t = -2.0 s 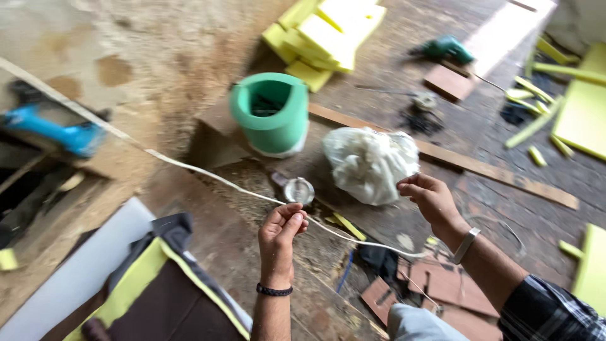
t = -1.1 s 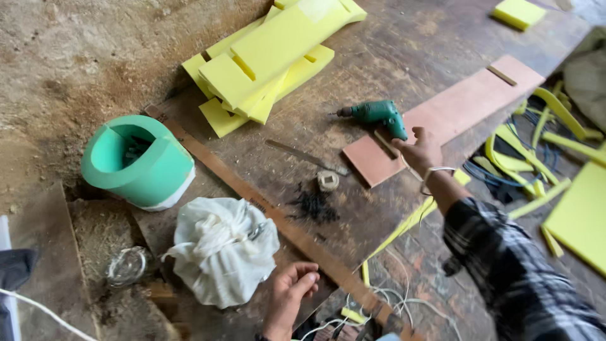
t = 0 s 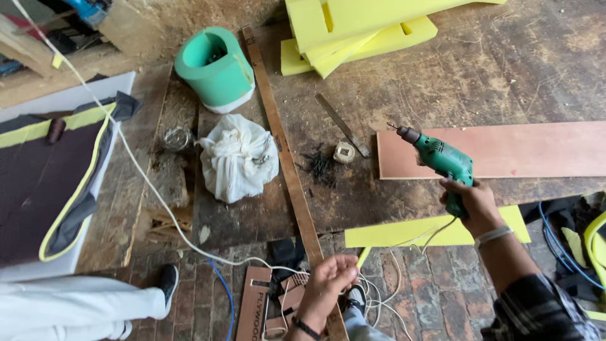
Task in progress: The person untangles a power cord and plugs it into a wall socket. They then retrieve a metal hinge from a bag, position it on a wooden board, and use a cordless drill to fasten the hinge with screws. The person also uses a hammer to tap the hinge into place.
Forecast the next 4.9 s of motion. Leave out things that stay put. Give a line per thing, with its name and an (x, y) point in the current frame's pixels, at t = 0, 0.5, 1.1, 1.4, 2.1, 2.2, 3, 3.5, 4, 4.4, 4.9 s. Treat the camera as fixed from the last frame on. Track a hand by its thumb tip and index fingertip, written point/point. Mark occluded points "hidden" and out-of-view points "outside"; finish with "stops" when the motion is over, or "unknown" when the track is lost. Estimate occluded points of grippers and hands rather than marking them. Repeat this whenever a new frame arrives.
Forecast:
green electric drill: (445, 161) (500, 281) (590, 210) (583, 165) (521, 168) (518, 167) (551, 162) (551, 162) (551, 162) hidden hidden
slotted reddish plywood board: (507, 152) (507, 152) (524, 153) (503, 163) (527, 183) (528, 181) (404, 211) stops
left hand: (355, 268)/(356, 262) (417, 208)/(430, 216) (520, 181)/(479, 155) (449, 207)/(442, 147) (465, 241)/(441, 180) (468, 239)/(445, 182) (337, 185)/(332, 177) (270, 181)/(266, 182) (260, 171)/(239, 169) (244, 179)/(241, 177) (263, 182)/(252, 179)
right hand: (444, 182)/(447, 180) (479, 298)/(497, 264) (572, 261)/(570, 230) (571, 219)/(571, 187) (509, 210)/(517, 177) (511, 211)/(520, 178) (453, 229)/(456, 209) (426, 219)/(426, 209) (346, 190)/(344, 185) (263, 169)/(248, 159) (256, 174)/(254, 168)

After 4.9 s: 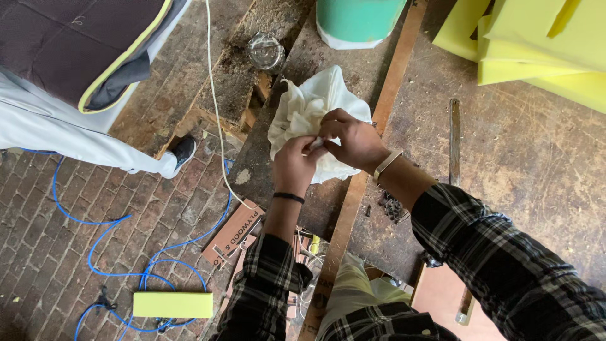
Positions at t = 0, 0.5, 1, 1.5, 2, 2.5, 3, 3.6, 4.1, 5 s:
left hand: (323, 151)/(314, 141) (325, 147)/(317, 138) (320, 132)/(321, 127) (318, 129)/(320, 128) (327, 131)/(323, 126) (316, 137)/(320, 134) (317, 148)/(319, 133) (286, 144)/(292, 154) (309, 144)/(309, 127) (321, 135)/(315, 118)
right hand: (323, 144)/(324, 136) (329, 149)/(324, 139) (341, 135)/(339, 125) (349, 132)/(347, 130) (347, 127)/(347, 128) (340, 119)/(336, 121) (327, 128)/(318, 121) (357, 74)/(351, 60) (325, 147)/(323, 135) (331, 123)/(339, 112)

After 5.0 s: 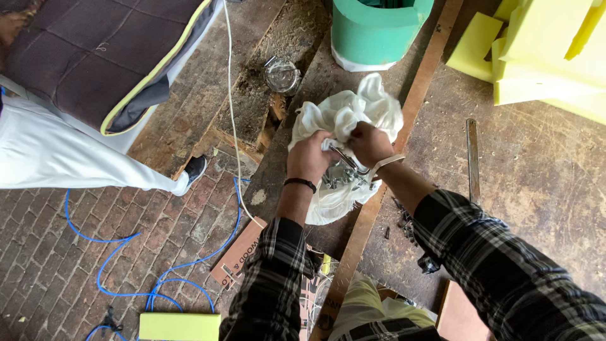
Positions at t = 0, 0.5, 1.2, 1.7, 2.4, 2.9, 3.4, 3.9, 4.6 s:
left hand: (335, 154)/(329, 137) (321, 131)/(316, 125) (309, 129)/(311, 129) (320, 141)/(321, 135) (239, 126)/(242, 133) (333, 136)/(336, 129) (251, 165)/(260, 159) (332, 148)/(327, 138) (320, 182)/(319, 180)
right hand: (344, 142)/(352, 130) (360, 135)/(365, 122) (335, 145)/(344, 147) (336, 149)/(336, 146) (408, 112)/(401, 109) (340, 144)/(340, 128) (444, 92)/(449, 95) (349, 160)/(347, 151) (359, 181)/(349, 173)

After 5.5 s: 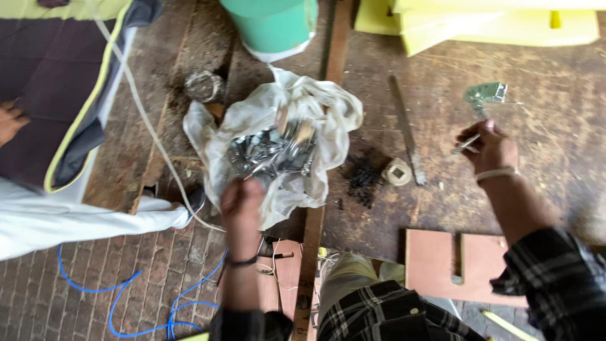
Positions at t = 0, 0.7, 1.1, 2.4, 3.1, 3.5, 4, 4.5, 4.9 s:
slotted reddish plywood board: (473, 267) (473, 267) (473, 267) (473, 267) (473, 267) (553, 256) (556, 266) (581, 284) (581, 284)
metal hinge with bent rod: (481, 116) (488, 131) stops
metal hinge with mounting plate: hidden hidden hidden (512, 176) (534, 267) (456, 266) (443, 266) (440, 263) (440, 259)
left hand: (249, 180)/(257, 192) (310, 149)/(293, 135) (282, 148)/(285, 140) (440, 169)/(451, 169) (388, 232)/(389, 230) (387, 258)/(383, 256) (385, 267)/(382, 265) (413, 262)/(409, 239) (407, 254)/(405, 231)
right hand: (489, 119)/(474, 127) (445, 181)/(448, 172) (412, 173)/(411, 169) (503, 190)/(463, 184) (476, 253)/(497, 227) (430, 264)/(435, 234) (448, 262)/(448, 239) (434, 257)/(436, 237) (433, 254)/(436, 233)

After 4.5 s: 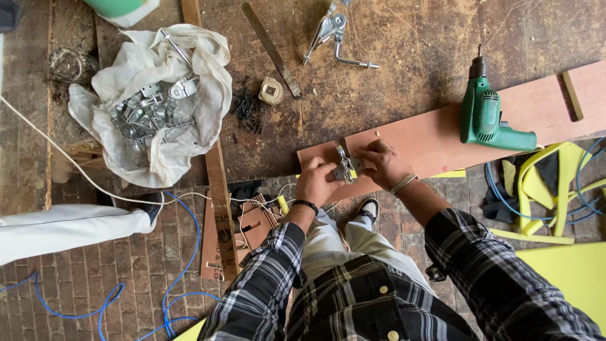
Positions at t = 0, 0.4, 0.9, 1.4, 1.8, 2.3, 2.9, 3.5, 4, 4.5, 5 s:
round tape measure: (271, 91) (271, 91) (271, 91) (320, 141) (365, 215) (375, 229) (391, 240) (376, 222) (368, 226) stops
left hand: (343, 183)/(335, 163) (338, 178)/(331, 158) (306, 132)/(301, 119) (326, 158)/(316, 131) (349, 208)/(352, 192) (356, 207)/(358, 190) (342, 195)/(348, 188) (346, 169)/(341, 156) (338, 168)/(328, 131) stops
right hand: (362, 173)/(358, 155) (361, 170)/(356, 150) (372, 164)/(377, 147) (356, 179)/(359, 164) (358, 214)/(356, 197) (357, 221)/(364, 211) (371, 231)/(380, 211) (363, 199)/(354, 205) (361, 207)/(352, 213) (359, 202)/(351, 208) (361, 202)/(352, 208)

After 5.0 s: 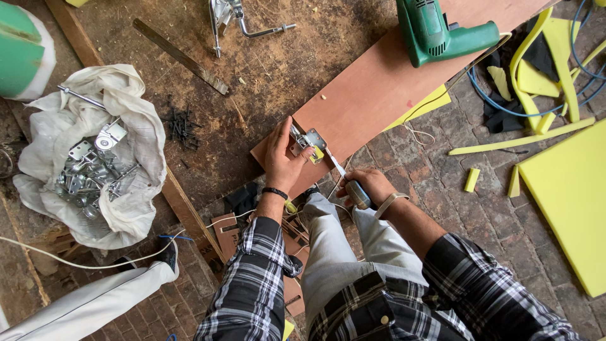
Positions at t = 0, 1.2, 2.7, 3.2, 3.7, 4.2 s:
round tape measure: (358, 194) (360, 192) (339, 208) stops
right hand: (350, 173)/(343, 184) (351, 172)/(345, 181) (333, 188)/(326, 198) stops

